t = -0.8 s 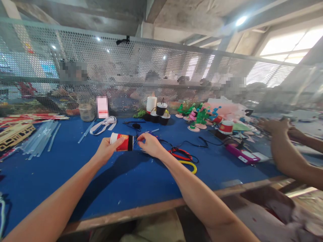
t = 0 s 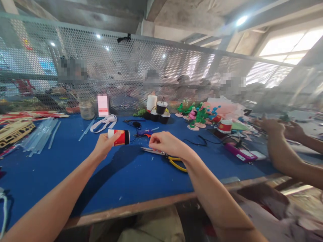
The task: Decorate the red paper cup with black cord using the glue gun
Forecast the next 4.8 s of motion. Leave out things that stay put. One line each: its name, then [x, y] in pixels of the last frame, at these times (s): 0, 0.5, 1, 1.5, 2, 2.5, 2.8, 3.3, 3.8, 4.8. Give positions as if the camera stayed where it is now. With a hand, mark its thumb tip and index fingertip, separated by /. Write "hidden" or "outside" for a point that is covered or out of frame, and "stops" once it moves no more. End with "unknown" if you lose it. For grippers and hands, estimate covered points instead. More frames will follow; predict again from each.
red paper cup: [119, 137] [120, 140] [124, 142] [120, 139] [121, 140] [125, 143] [122, 141] [122, 141] [124, 143] [127, 149]
left hand: [121, 133]/[121, 137] [124, 136]/[122, 140] [128, 139]/[126, 145] [124, 134]/[123, 138] [124, 134]/[124, 140] [129, 138]/[128, 142] [124, 134]/[125, 137] [125, 135]/[127, 138] [128, 139]/[127, 144] [133, 144]/[130, 149]
right hand: [151, 147]/[152, 150] [148, 160]/[147, 163] [137, 134]/[137, 140] [135, 142]/[138, 148] [135, 139]/[135, 145] [136, 138]/[140, 143] [148, 128]/[149, 134] [135, 142]/[139, 145] [145, 131]/[144, 136] [139, 137]/[138, 142]

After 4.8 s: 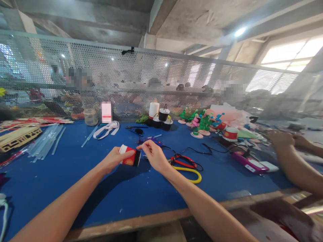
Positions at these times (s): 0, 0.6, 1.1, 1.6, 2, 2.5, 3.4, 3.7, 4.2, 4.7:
blue glue gun: [156, 143] [156, 143] [156, 143] [156, 143] [150, 141] [156, 132] [157, 140] [150, 148] [148, 152] [147, 153]
right hand: [142, 144]/[141, 149] [138, 150]/[132, 151] [140, 155]/[143, 163] [157, 145]/[158, 149] [156, 148]/[157, 145] [161, 139]/[160, 133] [153, 149]/[152, 149] [149, 156]/[151, 158] [149, 157]/[150, 160] [150, 158]/[153, 163]

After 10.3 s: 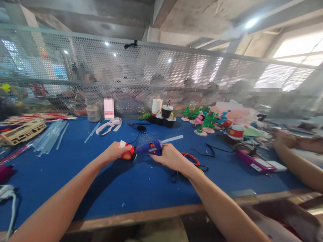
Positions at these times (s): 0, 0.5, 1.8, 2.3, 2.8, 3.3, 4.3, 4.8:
red paper cup: [127, 151] [129, 151] [132, 149] stops
blue glue gun: [151, 148] [152, 143] [166, 141] stops
black cord: [138, 136] [139, 136] [139, 134] [140, 133] [143, 133] [144, 133] stops
left hand: [134, 148]/[130, 153] [134, 149]/[131, 155] [136, 151]/[131, 156] [139, 154]/[134, 156] [138, 148]/[131, 156] [138, 149]/[133, 155] [138, 151]/[133, 157] [139, 152]/[134, 158]
right hand: [152, 154]/[157, 160] [151, 150]/[157, 154] [133, 139]/[140, 153] [133, 146]/[134, 146] [138, 139]/[141, 140] [140, 138]/[143, 139] [139, 139]/[142, 141] [139, 140]/[142, 143]

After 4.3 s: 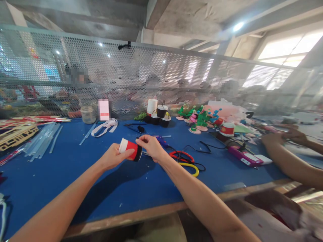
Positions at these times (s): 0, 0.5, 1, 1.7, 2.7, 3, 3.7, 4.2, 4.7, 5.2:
red paper cup: [131, 150] [130, 150] [130, 151] [130, 149] [126, 144] [126, 147] [130, 154] [130, 158] [128, 153] [125, 150]
blue glue gun: [161, 141] [161, 141] [161, 141] [161, 141] [161, 141] [161, 141] [161, 141] [161, 141] [156, 139] [159, 125]
left hand: [134, 151]/[130, 158] [135, 152]/[131, 158] [135, 151]/[132, 157] [134, 148]/[131, 153] [131, 143]/[129, 147] [128, 140]/[128, 146] [135, 148]/[129, 155] [136, 149]/[130, 155] [131, 146]/[125, 154] [128, 145]/[122, 153]
right hand: [135, 140]/[138, 142] [135, 141]/[138, 143] [134, 142]/[138, 144] [135, 139]/[139, 144] [134, 140]/[138, 145] [137, 137]/[138, 145] [137, 134]/[130, 138] [138, 138]/[135, 139] [159, 144]/[161, 144] [158, 133]/[158, 134]

